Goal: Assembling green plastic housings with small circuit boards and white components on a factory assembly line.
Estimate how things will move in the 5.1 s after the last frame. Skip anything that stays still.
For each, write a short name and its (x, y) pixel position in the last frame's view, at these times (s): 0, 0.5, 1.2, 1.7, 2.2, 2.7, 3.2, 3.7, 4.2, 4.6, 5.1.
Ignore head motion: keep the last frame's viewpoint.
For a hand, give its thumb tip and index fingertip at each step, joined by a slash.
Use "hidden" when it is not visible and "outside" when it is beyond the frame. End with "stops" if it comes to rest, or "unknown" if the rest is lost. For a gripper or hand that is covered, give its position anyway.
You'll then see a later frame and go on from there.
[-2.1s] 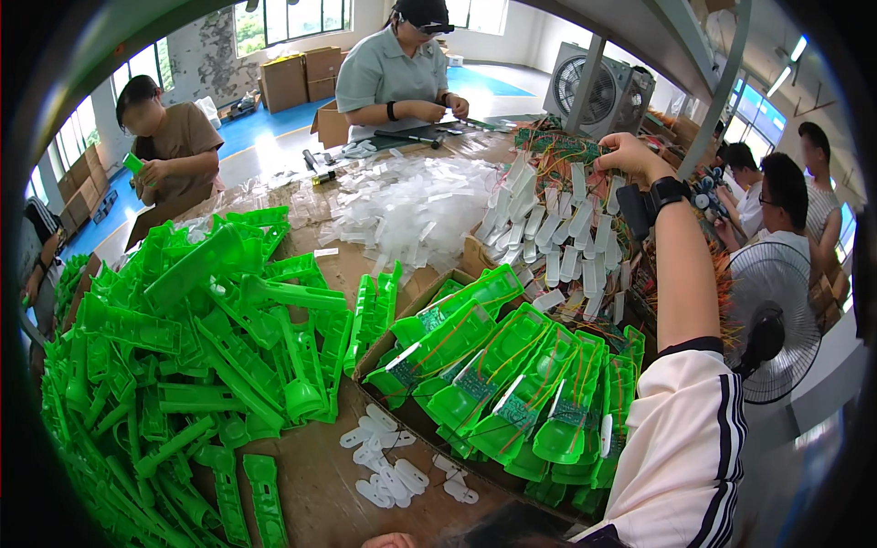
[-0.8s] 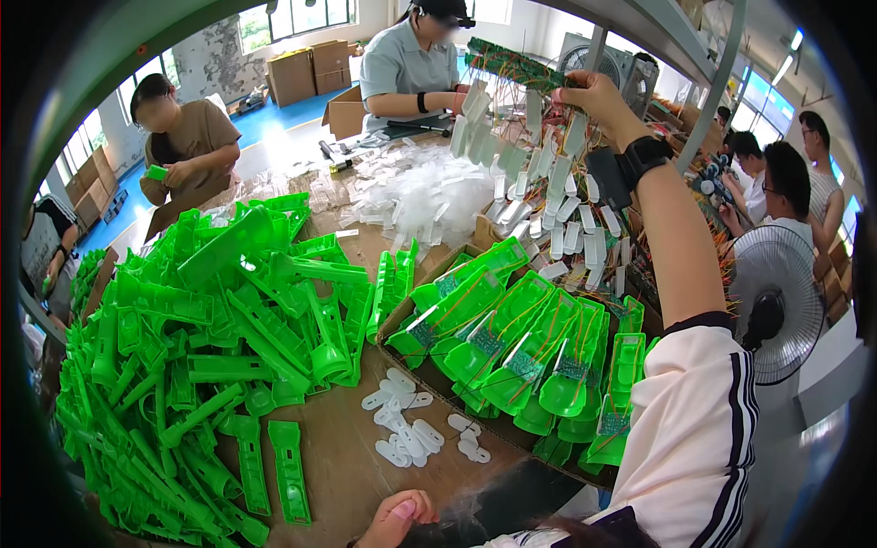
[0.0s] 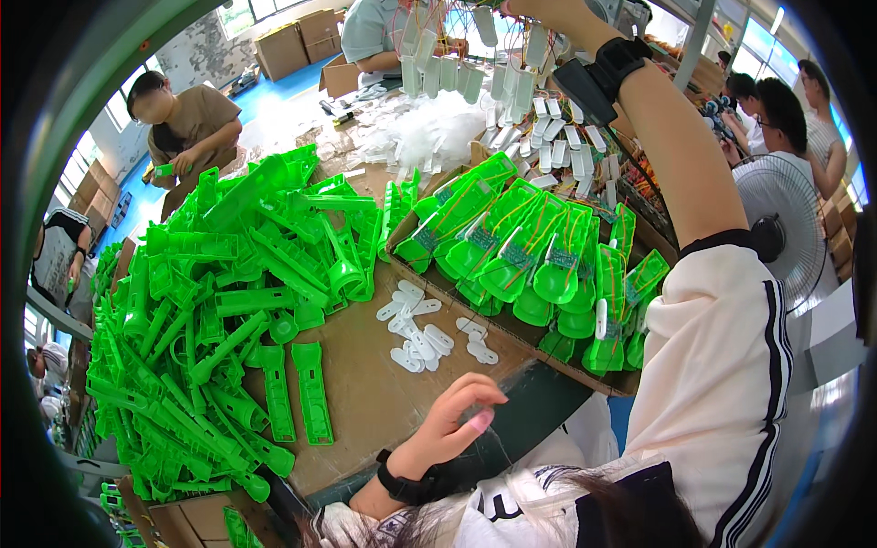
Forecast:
bunch of green circuit boards with wires and white tabs: (463, 34) (424, 60) (319, 475) (306, 462) (335, 401) (322, 410) (322, 394) (326, 395) (323, 393) (329, 389) (325, 396)
left hand: (488, 410)/(497, 401) (419, 422)/(428, 427) (275, 523)/(297, 527) (281, 501)/(304, 505) (319, 400)/(313, 388) (284, 396)/(284, 398) (284, 398)/(272, 383) (294, 389)/(284, 374) stops
right hand: (509, 6)/outside outside (368, 432)/(340, 415) (330, 380)/(323, 351) (359, 379)/(370, 369) (372, 335)/(366, 321) (340, 352)/(335, 320) (334, 353)/(343, 337) (328, 351)/(346, 342) (334, 339)/(343, 326) (314, 366)/(322, 347)

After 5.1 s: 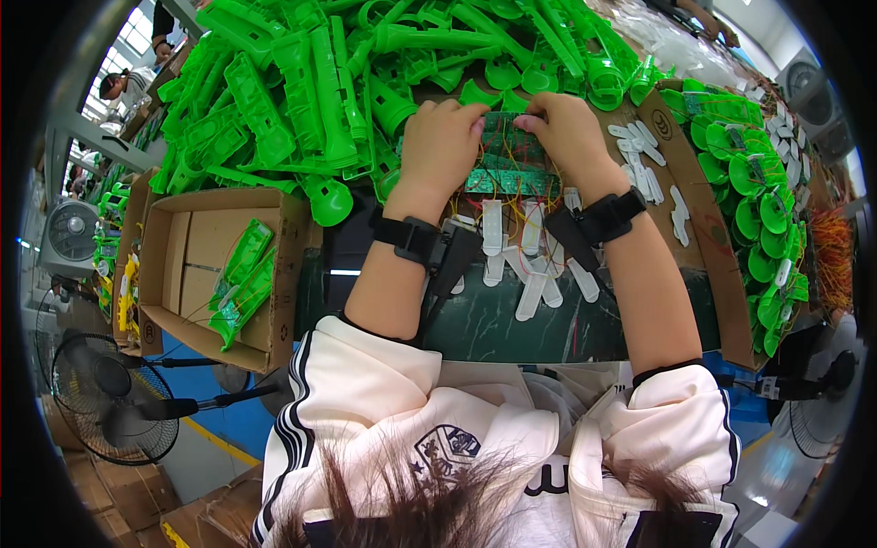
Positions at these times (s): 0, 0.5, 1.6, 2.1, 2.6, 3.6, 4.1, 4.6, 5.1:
bunch of green circuit boards with wires and white tabs: (508, 156) (505, 158) (484, 156) (487, 156) (510, 160) (505, 161) (503, 158) (504, 159) (485, 156)
left hand: (480, 122)/(482, 110) (476, 119)/(472, 110) (445, 117)/(438, 104) (441, 106)/(430, 91) (470, 131)/(461, 122) (484, 140)/(470, 138) (485, 133)/(466, 132) (489, 133)/(467, 131) (457, 124)/(445, 121)
right hand: (517, 123)/(534, 116) (493, 119)/(503, 109) (473, 117)/(488, 108) (488, 109)/(495, 93) (554, 152)/(565, 140) (532, 137)/(540, 125) (527, 143)/(535, 127) (529, 134)/(534, 119) (507, 134)/(522, 128)

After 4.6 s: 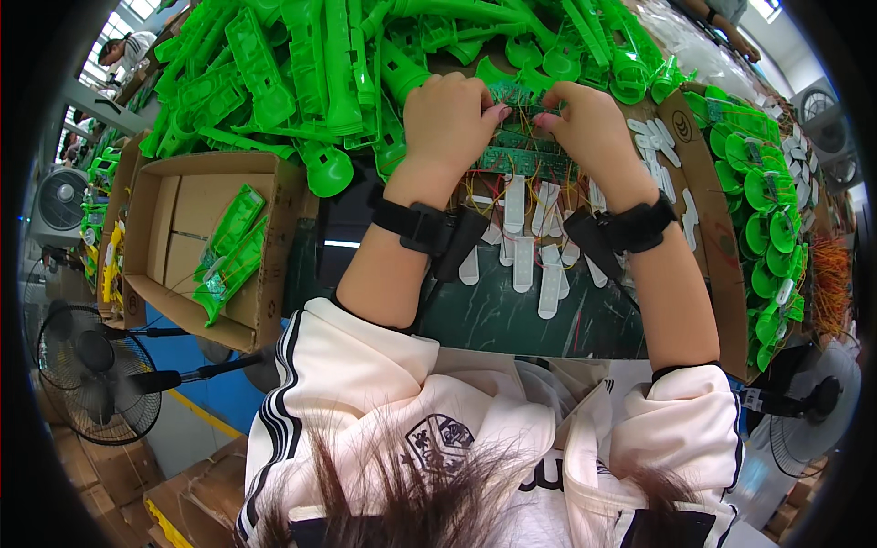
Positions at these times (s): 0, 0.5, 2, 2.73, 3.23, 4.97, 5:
bunch of green circuit boards with wires and white tabs: (518, 140) (499, 135) (494, 132) (481, 132) (475, 135) (526, 137) (528, 137)
left hand: (505, 112)/(480, 107) (472, 99)/(459, 94) (471, 108)/(461, 101) (459, 107)/(446, 95) (459, 104)/(445, 96) (524, 133)/(508, 122) (525, 133)/(508, 122)
right hand: (546, 117)/(552, 102) (523, 115)/(539, 110) (513, 87)/(529, 74) (492, 98)/(502, 91) (479, 100)/(497, 93) (544, 135)/(565, 131) (543, 134)/(564, 131)

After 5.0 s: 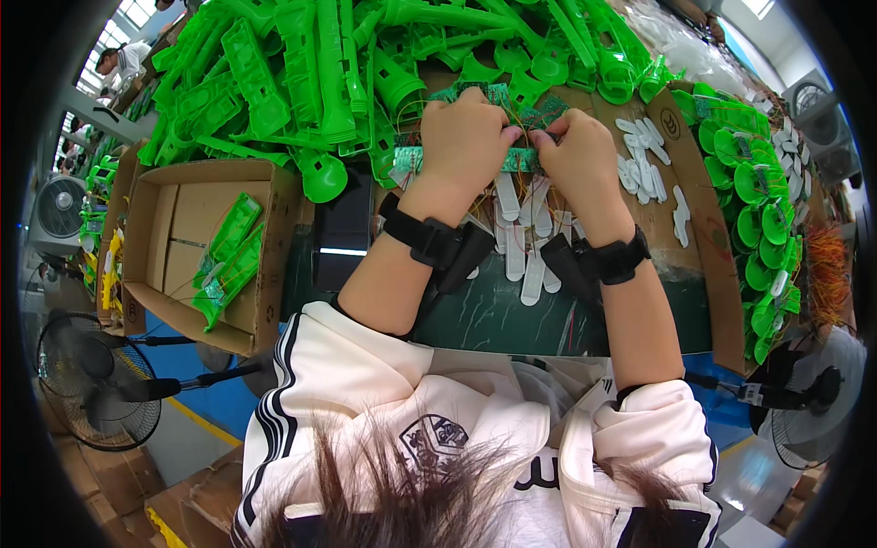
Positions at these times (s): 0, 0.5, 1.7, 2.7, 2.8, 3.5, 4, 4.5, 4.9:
bunch of green circuit boards with wires and white tabs: (521, 140) (501, 143) (465, 139) (462, 138) (462, 136) (448, 138) (488, 142) (509, 149) (504, 149)
left hand: (518, 135)/(502, 125) (502, 117)/(492, 110) (442, 126)/(438, 109) (448, 128)/(437, 121) (442, 131)/(433, 119) (426, 130)/(422, 117) (435, 89)/(429, 82) (475, 152)/(469, 144) (477, 157)/(466, 138)
right hand: (536, 137)/(557, 133) (508, 137)/(514, 118) (488, 129)/(491, 111) (473, 117)/(483, 117) (477, 117)/(482, 113) (450, 121)/(459, 116) (546, 97)/(547, 84) (551, 161)/(557, 148) (541, 154)/(556, 144)

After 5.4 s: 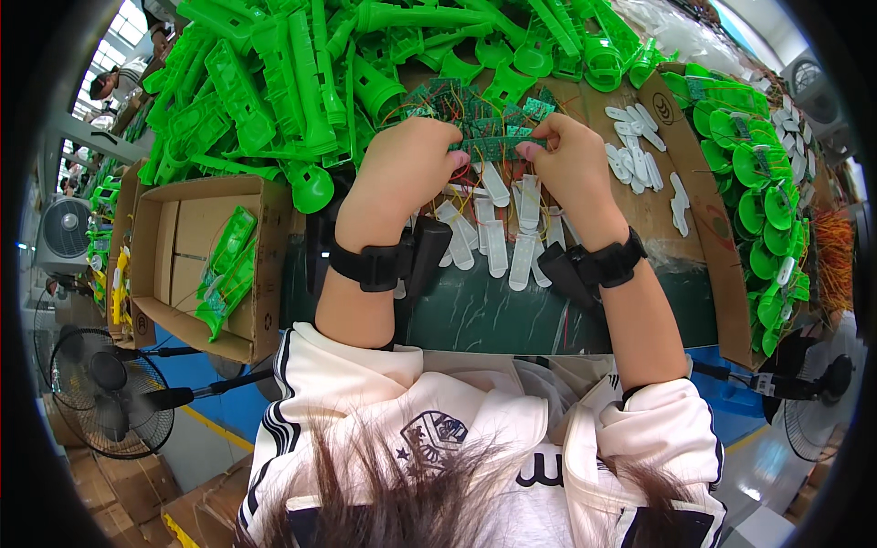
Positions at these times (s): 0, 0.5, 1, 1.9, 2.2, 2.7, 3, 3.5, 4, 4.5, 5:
bunch of green circuit boards with wires and white tabs: (489, 141) (491, 141) (501, 141) (511, 141) (507, 142) (472, 144) (477, 137) (476, 135) (452, 146) (441, 142) (430, 145)
right hand: (525, 150)/(540, 139) (521, 151)/(538, 142) (525, 149)/(534, 137) (519, 138)/(533, 130) (528, 146)/(530, 127) (506, 152)/(517, 129) (497, 142)/(515, 132) (490, 135)/(510, 128) (471, 148)/(469, 134) (454, 138)/(473, 140) (455, 139)/(474, 138)

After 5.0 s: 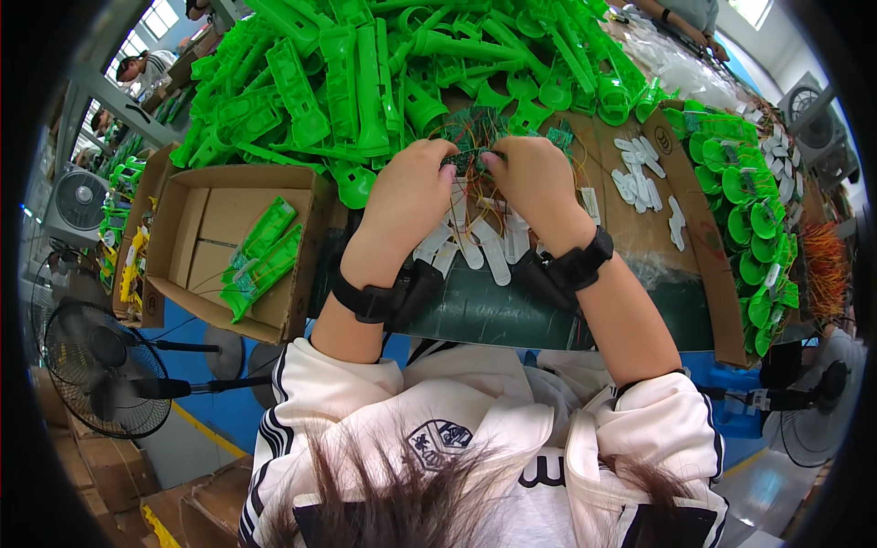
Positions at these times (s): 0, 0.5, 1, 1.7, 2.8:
bunch of green circuit boards with wires and white tabs: (470, 159) (462, 157) (455, 157) (447, 166) (489, 147)
left hand: (449, 168)/(449, 149) (444, 165)/(445, 148) (442, 159)/(435, 146) (405, 142)/(396, 146) (544, 187)/(539, 176)
right hand: (489, 157)/(504, 158) (469, 158)/(468, 130) (459, 161)/(466, 155) (537, 211)/(504, 158) unknown

